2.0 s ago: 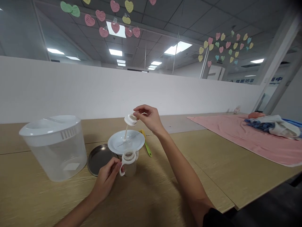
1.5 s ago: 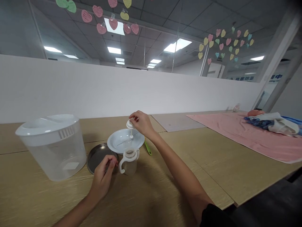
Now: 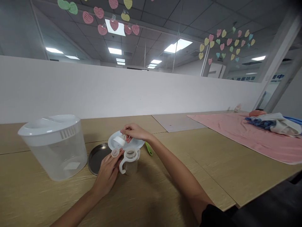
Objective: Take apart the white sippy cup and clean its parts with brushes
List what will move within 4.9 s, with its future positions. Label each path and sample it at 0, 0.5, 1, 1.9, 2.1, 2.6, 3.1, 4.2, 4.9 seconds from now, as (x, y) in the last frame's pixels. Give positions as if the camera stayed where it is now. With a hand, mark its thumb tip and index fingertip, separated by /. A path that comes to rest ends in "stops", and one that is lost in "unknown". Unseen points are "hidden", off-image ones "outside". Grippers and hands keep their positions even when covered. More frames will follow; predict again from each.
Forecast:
white screw ring: (119, 141) (118, 153) (117, 156) (129, 134) (131, 133) (124, 139) (107, 158) (106, 164) (102, 159)
clear silicone nipple: (123, 137) (120, 147) (118, 149) (129, 129) (132, 128) (127, 135) (108, 149) (109, 153) (109, 151)
clear straw with white weight: (116, 151) hidden hidden (129, 144) (133, 142) (119, 145) hidden hidden hidden
left hand: (118, 163)/(124, 151) (119, 162)/(124, 155) (119, 163)/(125, 155) (118, 164)/(125, 153) (118, 164)/(125, 153) (118, 164)/(125, 153) (112, 160)/(103, 146) (109, 163)/(102, 151) (106, 162)/(100, 148)
right hand: (121, 132)/(124, 135) (112, 143)/(118, 148) (111, 149)/(120, 150) (125, 123)/(130, 130) (128, 122)/(133, 128) (122, 129)/(126, 135) (98, 155)/(110, 148) (103, 159)/(104, 160) (104, 152)/(104, 150)

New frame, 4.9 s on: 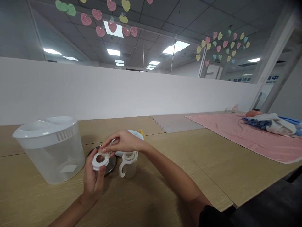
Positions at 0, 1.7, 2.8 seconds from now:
white screw ring: (100, 161) (103, 158) (127, 142)
clear silicone nipple: (106, 153) (109, 148) (120, 144)
left hand: (104, 164)/(98, 150) (110, 159)/(99, 145) (116, 163)/(117, 151)
right hand: (102, 154)/(101, 152) (102, 161)/(104, 153) (126, 142)/(127, 139)

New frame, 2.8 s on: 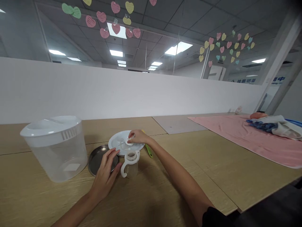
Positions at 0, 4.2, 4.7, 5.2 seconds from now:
right hand: (128, 142)/(129, 139) (156, 134)/(156, 138) (156, 135)/(156, 138) (146, 142)/(146, 146)

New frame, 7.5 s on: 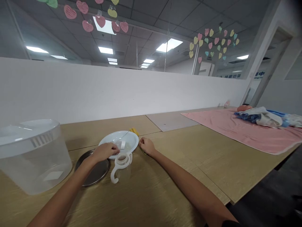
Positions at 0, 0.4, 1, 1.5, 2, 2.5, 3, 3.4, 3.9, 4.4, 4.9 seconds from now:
clear straw with white weight: hidden hidden hidden (114, 137) (113, 132) (117, 130) (114, 128) (95, 148) (81, 168) (87, 172) hidden
yellow sponge brush with green handle: (137, 136) (137, 135) (140, 133) (137, 130) (131, 137) (133, 134) (131, 137) (130, 138) (130, 137) (130, 136) (131, 134)
left hand: (118, 150)/(117, 154) (118, 151)/(118, 155) (114, 156)/(117, 158) (117, 133)/(117, 134) (115, 131)/(117, 130) (119, 129)/(119, 129) (117, 127)/(118, 124) (105, 128)/(108, 124) (86, 151)/(89, 153) (95, 154)/(98, 155) (116, 148)/(116, 151)
right hand: (139, 142)/(140, 143) (139, 142)/(140, 143) (144, 138)/(142, 139) (140, 138)/(138, 138) (137, 141)/(134, 138) (139, 138)/(136, 136) (136, 141)/(134, 139) stops

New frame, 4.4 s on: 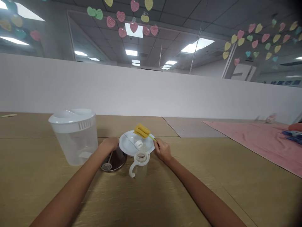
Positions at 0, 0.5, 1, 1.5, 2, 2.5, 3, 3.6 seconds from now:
left hand: (117, 146)/(119, 148) (135, 144)/(134, 147) (138, 149)/(138, 149) (139, 149)/(140, 146) (140, 149)/(141, 144) (134, 147)/(140, 145) (130, 146)/(141, 146) (131, 147)/(139, 148)

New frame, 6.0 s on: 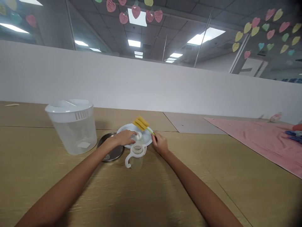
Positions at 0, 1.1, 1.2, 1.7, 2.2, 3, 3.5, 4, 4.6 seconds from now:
clear silicone nipple: (134, 137) (139, 127) (138, 128) (141, 126) (113, 136) (110, 137) stops
left hand: (134, 141)/(137, 135) (145, 131)/(146, 123) (146, 130)/(142, 127) (139, 131)/(145, 134) (109, 138)/(114, 141) (111, 143)/(119, 137) (128, 134)/(132, 131) (135, 138)/(137, 137) (140, 141)/(142, 141)

